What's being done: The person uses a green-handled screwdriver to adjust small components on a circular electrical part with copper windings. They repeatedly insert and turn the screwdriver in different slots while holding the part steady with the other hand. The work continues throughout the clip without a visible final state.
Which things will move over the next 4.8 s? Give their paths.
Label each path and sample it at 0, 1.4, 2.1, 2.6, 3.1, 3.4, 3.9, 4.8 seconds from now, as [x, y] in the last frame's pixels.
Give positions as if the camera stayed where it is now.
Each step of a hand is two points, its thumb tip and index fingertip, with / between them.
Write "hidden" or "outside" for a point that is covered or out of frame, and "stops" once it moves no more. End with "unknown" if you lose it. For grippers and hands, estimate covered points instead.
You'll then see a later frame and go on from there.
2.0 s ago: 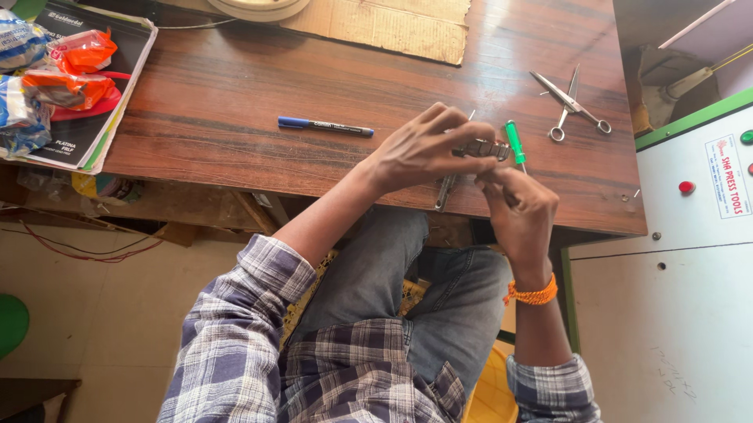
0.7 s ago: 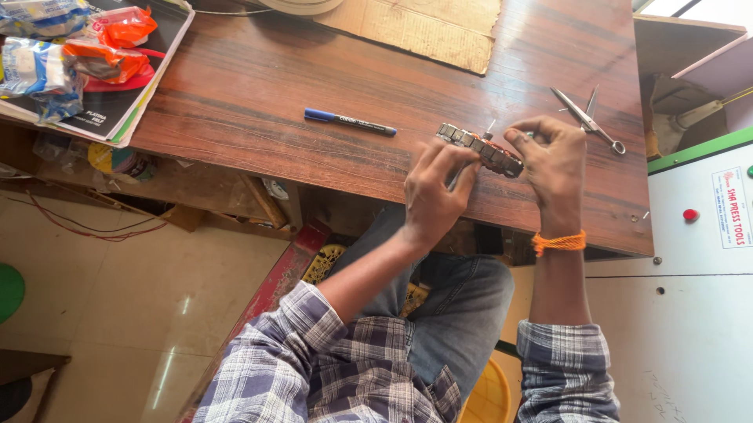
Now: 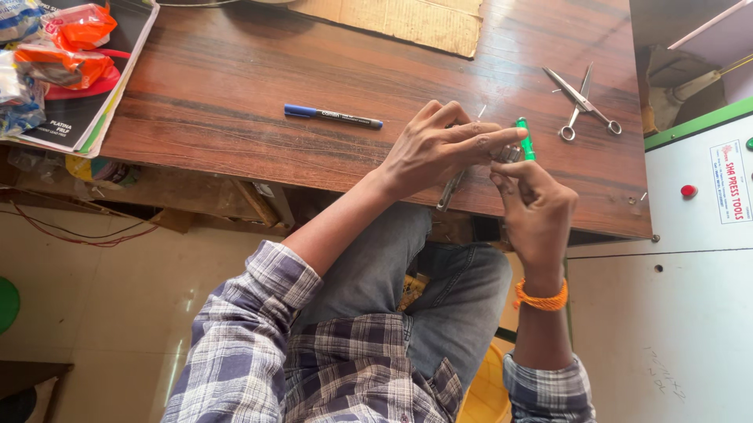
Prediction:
round motor stator with copper windings: [492, 150] [464, 127] [440, 135] [444, 144] [443, 140] [444, 141] [449, 135] [464, 149]
left hand: [489, 160]/[520, 129] [457, 155]/[451, 157] [381, 138]/[379, 141] [391, 159]/[387, 159] [401, 157]/[396, 153] [403, 160]/[397, 155] [408, 161]/[404, 159] [454, 166]/[467, 134]
right hand: [497, 174]/[497, 164] [489, 108]/[493, 106] [468, 114]/[471, 113] [478, 126]/[481, 124] [475, 116]/[481, 120] [476, 123]/[483, 122] [489, 117]/[490, 122] [495, 157]/[498, 154]

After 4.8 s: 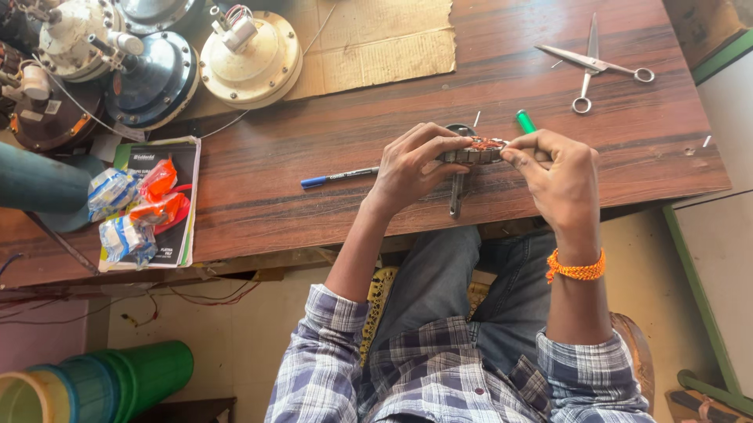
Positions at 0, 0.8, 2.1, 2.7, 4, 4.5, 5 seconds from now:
left hand: [467, 171]/[469, 139] [452, 179]/[479, 169] [475, 172]/[489, 138] [470, 183]/[466, 176] [474, 172]/[472, 126] [468, 179]/[479, 168] [470, 170]/[465, 177]
right hand: [507, 149]/[511, 144] [477, 188]/[473, 183] [502, 173]/[505, 166] [494, 196]/[494, 188] [496, 172]/[500, 168] [488, 190]/[491, 187] [496, 166]/[497, 162]

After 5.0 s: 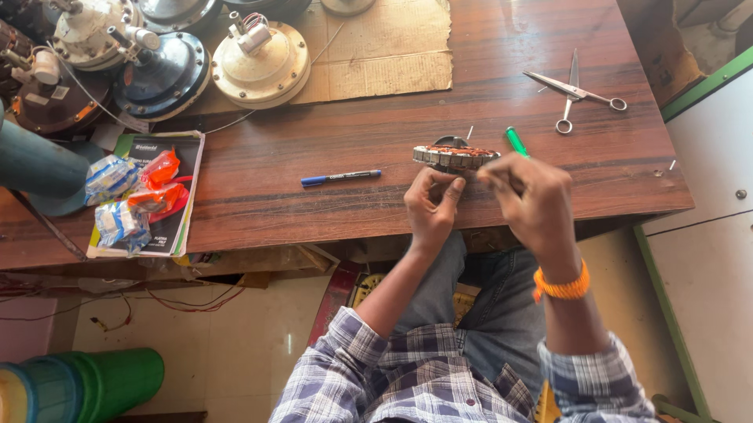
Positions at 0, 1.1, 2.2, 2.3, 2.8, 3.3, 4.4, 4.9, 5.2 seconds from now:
round motor stator with copper windings: [456, 156] [471, 161] [460, 157] [457, 156] [463, 157] [469, 161] [460, 156] [455, 155] [462, 156]
left hand: [462, 179]/[456, 185] [483, 180]/[488, 139] [458, 173]/[453, 180] [458, 171]/[453, 182] [461, 171]/[461, 180] [470, 184]/[496, 167] [470, 180]/[465, 180] [456, 174]/[455, 182] [465, 168]/[465, 172]
right hand: [486, 174]/[488, 171] [517, 163]/[519, 157] [501, 182]/[503, 177] [490, 154]/[492, 151] [482, 126]/[487, 121] [509, 183]/[509, 179] [502, 199]/[500, 194] [466, 136]/[471, 133] [480, 121]/[483, 114]

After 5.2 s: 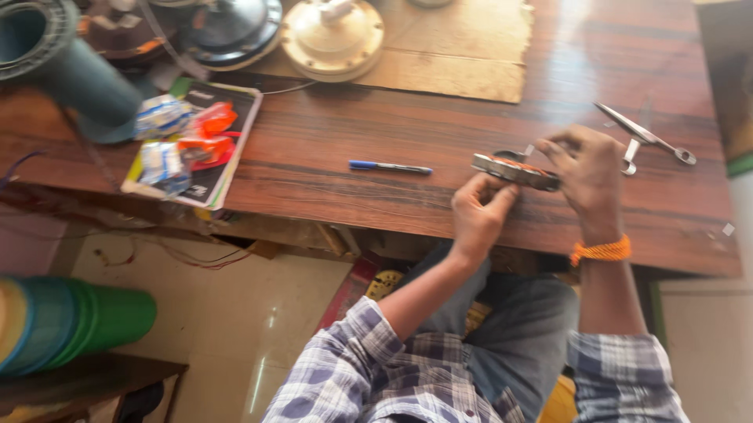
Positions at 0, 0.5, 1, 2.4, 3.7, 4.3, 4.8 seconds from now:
round motor stator with copper windings: [515, 172] [526, 175] [525, 180] [516, 172] [514, 171] [515, 170] [529, 180]
left hand: [515, 184]/[514, 188] [536, 194]/[556, 146] [526, 198]/[541, 175] [520, 191]/[512, 180] [517, 194]/[510, 195] [514, 185]/[509, 187] [543, 201]/[555, 153]
right hand: [541, 140]/[545, 134] [582, 180]/[586, 180] [527, 209]/[529, 202] [555, 161]/[558, 160] [549, 221]/[553, 215] [539, 144]/[543, 141] [573, 184]/[581, 177]

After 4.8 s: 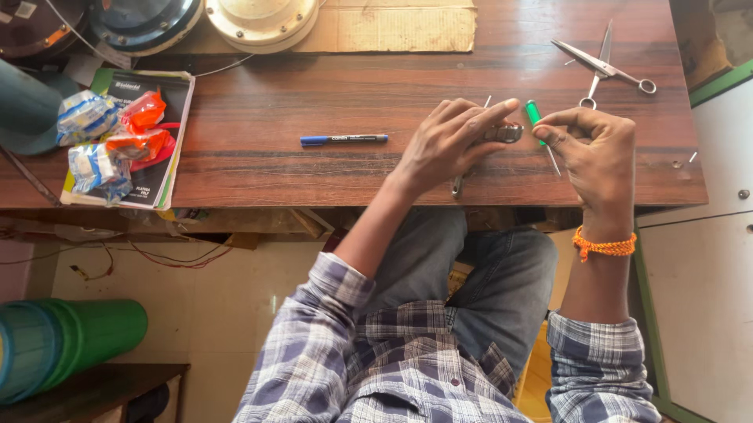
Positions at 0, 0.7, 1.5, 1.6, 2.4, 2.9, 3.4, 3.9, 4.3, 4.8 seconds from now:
round motor stator with copper windings: [487, 132] [484, 133] [475, 125] [476, 126] [481, 128] [490, 134] [492, 132] [489, 132] [477, 129] [469, 127]
left hand: [505, 151]/[509, 98] [491, 155]/[500, 94] [479, 157]/[476, 154] [481, 155]/[475, 155] [486, 150]/[477, 138] [492, 154]/[504, 97] [492, 149]/[506, 109] [478, 152]/[506, 148] [475, 154]/[479, 151] [473, 145]/[470, 150]
right hand: [533, 129]/[541, 121] [499, 156]/[502, 149] [496, 170]/[502, 166] [490, 158]/[495, 152] [529, 122]/[535, 120] [516, 147]/[522, 145] [512, 149]/[515, 147] [502, 160]/[500, 156] [497, 183]/[497, 176] [490, 118]/[495, 117]

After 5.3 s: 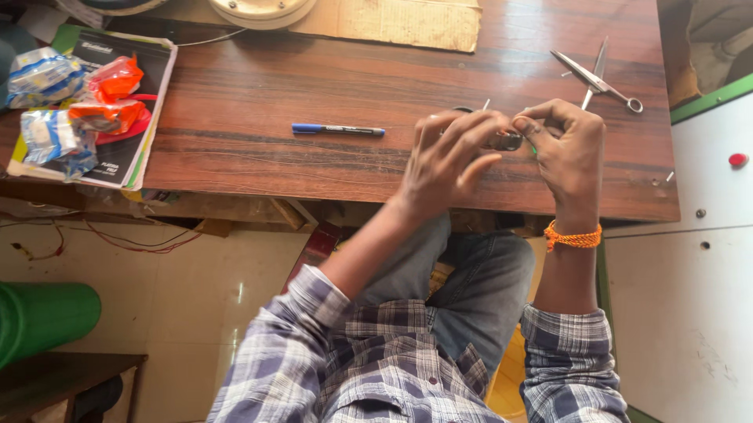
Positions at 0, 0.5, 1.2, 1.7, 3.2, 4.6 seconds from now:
round motor stator with copper windings: [485, 137] [486, 137] [474, 130] [469, 128] [473, 133] [485, 141]
left hand: [492, 155]/[491, 123] [476, 153]/[498, 136] [468, 160]/[479, 155] [469, 150]/[470, 151] [474, 157]/[466, 157] [474, 156]/[503, 150]
right hand: [515, 117]/[518, 115] [497, 158]/[498, 155] [491, 193]/[495, 188] [496, 111]/[499, 109] [509, 174]/[514, 168] [496, 165]/[496, 161]

